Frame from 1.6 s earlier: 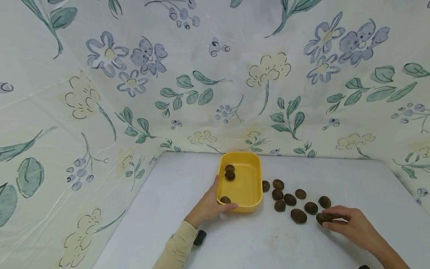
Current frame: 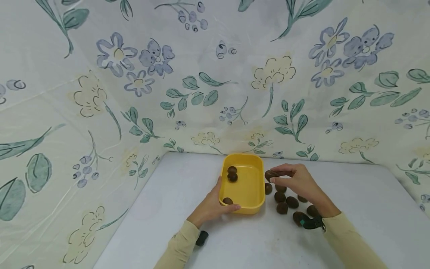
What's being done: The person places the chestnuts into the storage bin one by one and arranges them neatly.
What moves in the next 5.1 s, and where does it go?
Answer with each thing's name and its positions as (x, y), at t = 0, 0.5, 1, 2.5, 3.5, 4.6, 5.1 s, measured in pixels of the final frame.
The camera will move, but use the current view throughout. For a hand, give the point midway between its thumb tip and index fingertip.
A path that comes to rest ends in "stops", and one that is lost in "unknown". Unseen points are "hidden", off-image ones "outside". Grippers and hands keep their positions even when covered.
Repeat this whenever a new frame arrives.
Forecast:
brown chestnut: (270, 176) (253, 170) (242, 164) (236, 166) (240, 170) stops
right hand: (258, 174) (242, 168) (231, 163) (225, 165) (229, 170) (251, 153) (291, 167)

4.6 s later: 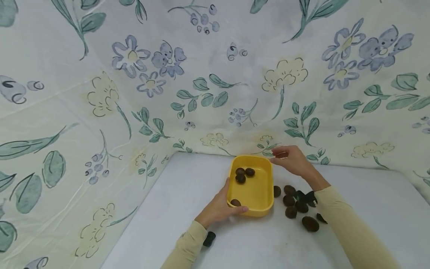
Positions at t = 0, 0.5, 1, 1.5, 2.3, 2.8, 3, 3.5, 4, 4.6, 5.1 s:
brown chestnut: (338, 211) (338, 211) (338, 211) (337, 209) (338, 210) (337, 206) (334, 200) (314, 188) (296, 181) (273, 172) (256, 169)
right hand: (259, 155) (301, 171) (319, 192) (325, 206) (324, 208) (323, 204) (320, 199) (301, 188) (283, 179) (261, 170) (243, 167)

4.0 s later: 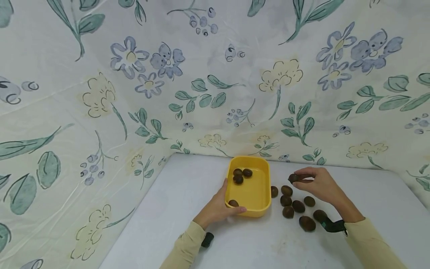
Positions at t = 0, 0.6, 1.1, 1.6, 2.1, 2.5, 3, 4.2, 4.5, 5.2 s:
brown chestnut: (294, 179) (271, 171) (254, 168) (245, 167) (238, 172) (235, 177) (233, 181) (235, 188) stops
right hand: (281, 178) (259, 169) (241, 167) (233, 166) (227, 172) (223, 179) (222, 184) (224, 188) (225, 189) (237, 160)

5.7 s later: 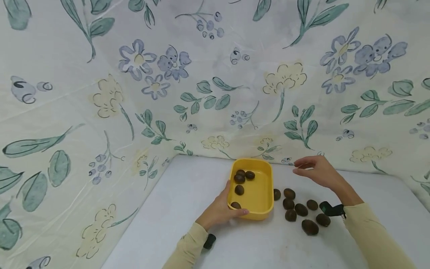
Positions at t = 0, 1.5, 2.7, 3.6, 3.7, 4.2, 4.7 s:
brown chestnut: (323, 220) (323, 218) (322, 211) (298, 191) (295, 189) (280, 183) (265, 178)
right hand: (280, 167) (309, 216) (307, 212) (283, 191) (281, 188) (267, 181) (251, 178)

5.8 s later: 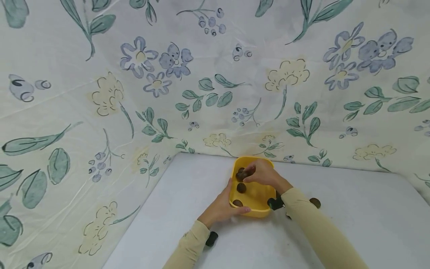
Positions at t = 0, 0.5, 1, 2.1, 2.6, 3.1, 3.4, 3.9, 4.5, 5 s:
brown chestnut: (244, 176) (240, 182) (238, 190) (241, 194) stops
brown chestnut: (315, 203) (315, 203) (315, 203) (315, 203) (315, 203) (315, 203) (315, 203) (315, 203) (314, 202) (310, 192)
right hand: (232, 176) (227, 184) (227, 191) (229, 194) (230, 173) (273, 174) (291, 182) (300, 196) (300, 201) (296, 192)

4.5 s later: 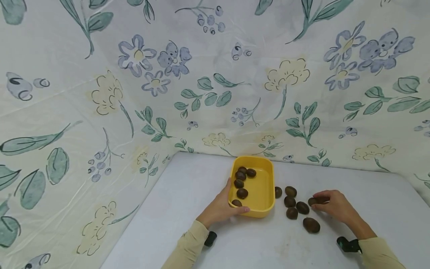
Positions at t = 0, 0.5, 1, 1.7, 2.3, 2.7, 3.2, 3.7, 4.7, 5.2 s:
brown chestnut: (313, 202) (309, 192) (288, 179) (266, 175) (256, 177) (255, 179) (253, 181) stops
right hand: (299, 200) (295, 192) (274, 178) (253, 174) (244, 177) (242, 179) (241, 182) (240, 185) (246, 174) (276, 176)

